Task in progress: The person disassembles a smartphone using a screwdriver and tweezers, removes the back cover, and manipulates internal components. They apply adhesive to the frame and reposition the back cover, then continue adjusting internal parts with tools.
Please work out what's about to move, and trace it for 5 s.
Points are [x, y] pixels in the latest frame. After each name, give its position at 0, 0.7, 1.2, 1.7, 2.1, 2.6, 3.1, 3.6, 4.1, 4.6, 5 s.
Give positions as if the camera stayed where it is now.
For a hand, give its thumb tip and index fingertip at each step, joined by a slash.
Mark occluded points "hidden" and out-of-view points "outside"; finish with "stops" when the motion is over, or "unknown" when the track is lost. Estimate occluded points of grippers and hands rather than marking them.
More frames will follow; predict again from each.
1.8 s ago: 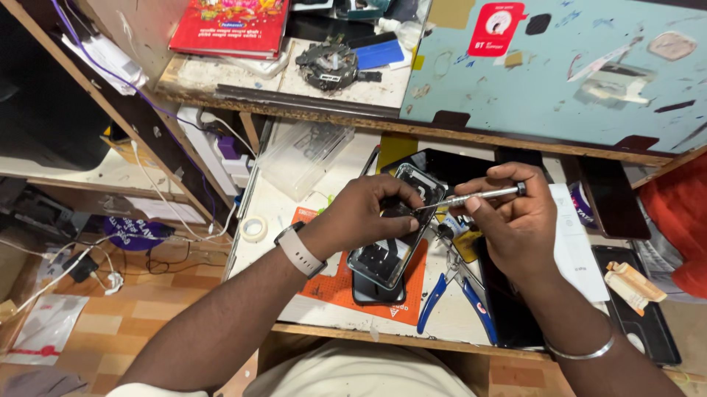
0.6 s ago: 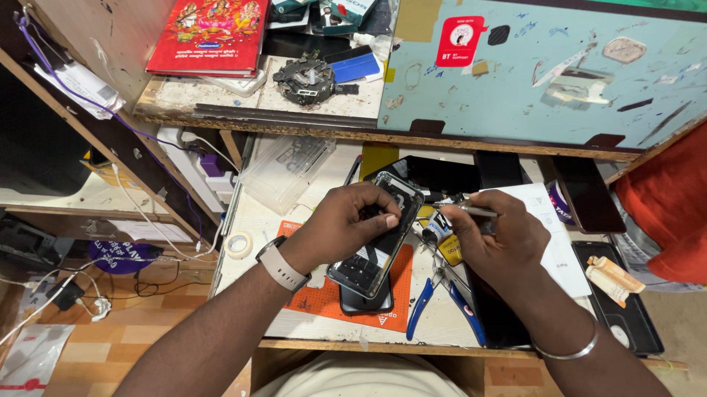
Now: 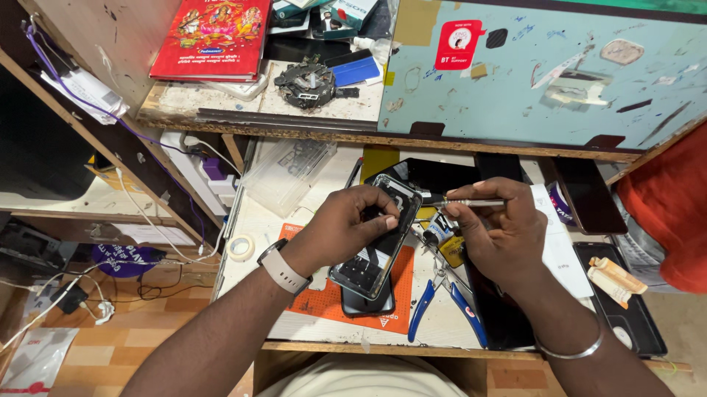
opened smartphone frame: [376, 236] [357, 247] [393, 231] [478, 229] [478, 222] [514, 246] [503, 249] [515, 256] [484, 270] [478, 274] [409, 282]
silver precision screwdriver: [466, 203] [472, 208] [529, 182] [629, 157] [594, 180] [676, 303] outside outside outside outside [604, 237]
left hand: [395, 223]/[394, 218] [382, 227]/[381, 223] [419, 208]/[418, 205] [505, 193]/[503, 192] [504, 191]/[501, 187] [550, 220]/[539, 201] [551, 234]/[532, 189] [578, 248]/[553, 204] [531, 266]/[525, 205] [526, 273]/[522, 218] [443, 278]/[436, 235]
right hand: [454, 205]/[480, 184] [453, 211]/[488, 189] [515, 186]/[555, 161] [627, 161]/[661, 134] [592, 213]/[621, 211] [634, 336]/outside unknown

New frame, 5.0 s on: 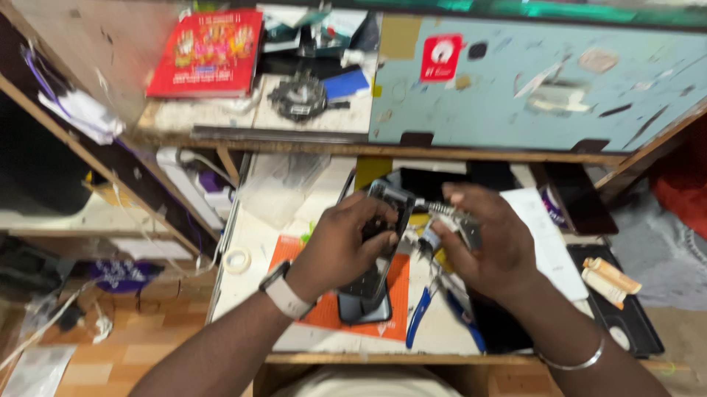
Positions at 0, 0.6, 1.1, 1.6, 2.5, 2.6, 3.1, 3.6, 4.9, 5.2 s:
opened smartphone frame: [378, 240] [332, 248] [332, 250] [339, 253] [278, 210] [272, 210] [268, 207] [272, 206] [258, 201] [257, 199]
silver precision screwdriver: [451, 213] [393, 222] [391, 225] [397, 225] [348, 284] [341, 288] [332, 292] [337, 280] [348, 244] [357, 233]
left hand: [394, 238]/[390, 217] [349, 247]/[345, 230] [348, 250]/[344, 233] [356, 250]/[353, 233] [243, 176]/[269, 186] [233, 177]/[264, 186] [234, 172]/[261, 183] [240, 170]/[267, 181] [220, 164]/[248, 176] [217, 164]/[246, 174]
right hand: [438, 231]/[460, 207] [388, 225]/[401, 209] [377, 225]/[397, 209] [387, 237]/[404, 213] [350, 290]/[344, 266] [343, 295]/[336, 273] [335, 301]/[327, 279] [339, 287]/[334, 267] [346, 250]/[353, 234] [356, 238]/[363, 223]

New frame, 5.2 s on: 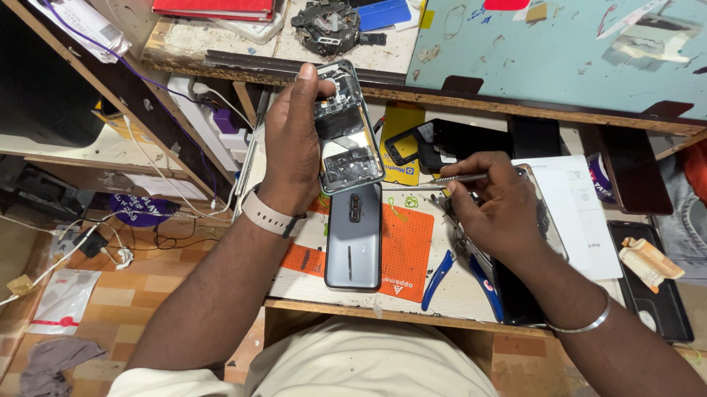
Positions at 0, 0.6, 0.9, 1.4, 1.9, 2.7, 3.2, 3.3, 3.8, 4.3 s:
opened smartphone frame: [345, 127] [328, 115] [330, 118] [334, 119] [332, 127] [319, 127] [324, 122] [325, 124] [322, 120] [308, 106]
silver precision screwdriver: [453, 180] [454, 182] [461, 183] [437, 216] [436, 214] [422, 229] [405, 226] [418, 220] [441, 202] [421, 215]
grey-blue phone back cover with black rim: [355, 236] [355, 236] [355, 236] [355, 236] [355, 236] [355, 236] [355, 236] [370, 228] [397, 218] [448, 223]
left hand: [304, 74]/[332, 93] [302, 77]/[297, 68] [317, 98]/[304, 67] [322, 96]/[312, 73] [323, 100]/[311, 80] [308, 97]/[297, 80] [314, 94]/[303, 77] [316, 92]/[305, 76] [309, 89]/[298, 73] [280, 68]/[276, 59]
right hand: [451, 186]/[463, 168] [453, 187]/[465, 166] [457, 185]/[468, 161] [435, 226]/[425, 200] [439, 219]/[436, 196] [423, 237]/[418, 213] [406, 235]/[407, 211] [420, 231]/[419, 208] [435, 205]/[438, 183] [421, 222]/[425, 203]

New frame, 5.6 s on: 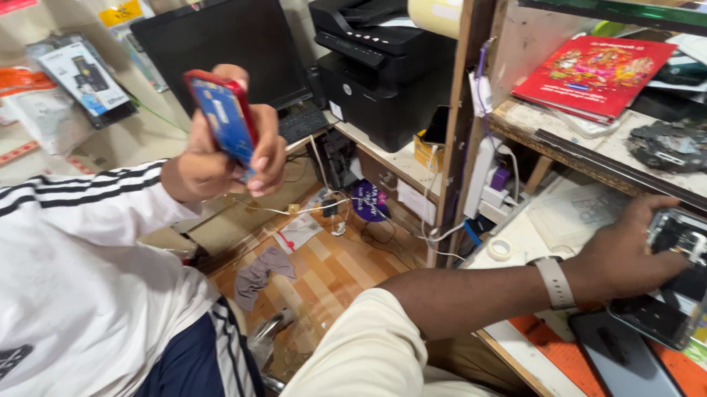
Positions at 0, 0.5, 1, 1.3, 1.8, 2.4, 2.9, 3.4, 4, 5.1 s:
opened smartphone frame: [666, 276] outside outside outside outside outside outside outside outside outside
left hand: [684, 253]/[661, 198] outside outside outside outside outside outside outside outside outside

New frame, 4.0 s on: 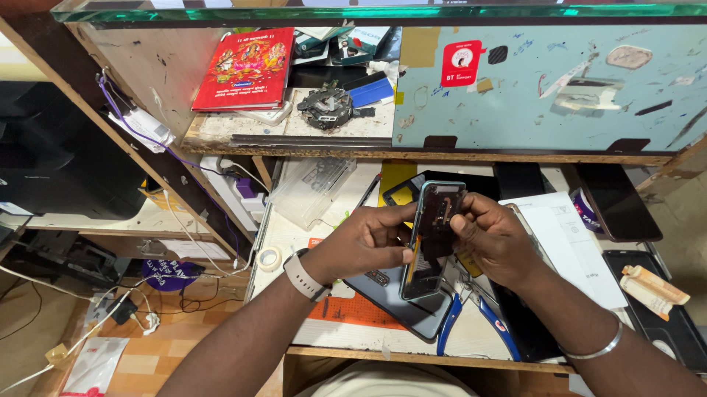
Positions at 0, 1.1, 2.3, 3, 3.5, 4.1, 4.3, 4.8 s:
opened smartphone frame: [432, 239] [425, 216] [430, 228] [380, 178] [396, 192] [406, 190] [408, 188] [412, 194]
white adhesive tube: hidden hidden hidden [455, 224] [494, 195] [488, 165] [484, 156] [460, 184]
left hand: [411, 257]/[436, 205] [402, 222]/[407, 207] [407, 233]/[415, 219] [363, 182]/[365, 168] [372, 202]/[380, 187] [383, 200]/[387, 182] [387, 196]/[391, 180] [391, 202]/[399, 186]
right hand: [459, 216]/[441, 217] [468, 218]/[453, 193] [439, 235]/[447, 221] [458, 222]/[468, 202] [504, 206]/[506, 193] [497, 182]/[500, 170] [484, 170]/[502, 137] [462, 195]/[477, 173]

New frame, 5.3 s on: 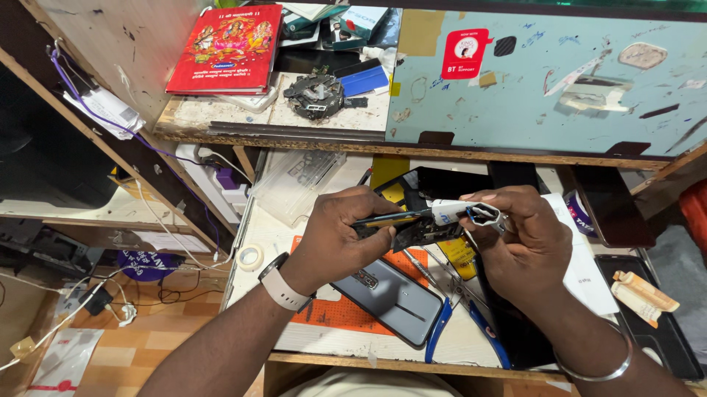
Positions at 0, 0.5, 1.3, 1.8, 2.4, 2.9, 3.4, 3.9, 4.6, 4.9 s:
opened smartphone frame: [411, 226] [414, 229] [411, 223] [413, 225] [413, 224] [413, 220] [411, 221] [414, 227] [394, 192] [382, 186]
white adhesive tube: [465, 213] [454, 236] [482, 212] [466, 220] [464, 223] [476, 214] [467, 215] [458, 231] [503, 189] [470, 212]
left hand: [388, 233]/[395, 213] [392, 237]/[401, 220] [391, 229]/[398, 211] [391, 231]/[401, 213] [392, 229]/[400, 212] [391, 227]/[399, 210] [389, 227]/[398, 208] [393, 234]/[402, 216] [373, 204]/[376, 190] [364, 193]/[364, 179]
right hand: [468, 224]/[484, 203] [484, 243]/[478, 233] [484, 216]/[506, 203] [464, 226]/[487, 215] [485, 222]/[485, 220] [484, 215]/[500, 208] [476, 219]/[488, 209] [487, 239]/[480, 229] [500, 185]/[504, 170] [469, 208]/[481, 174]

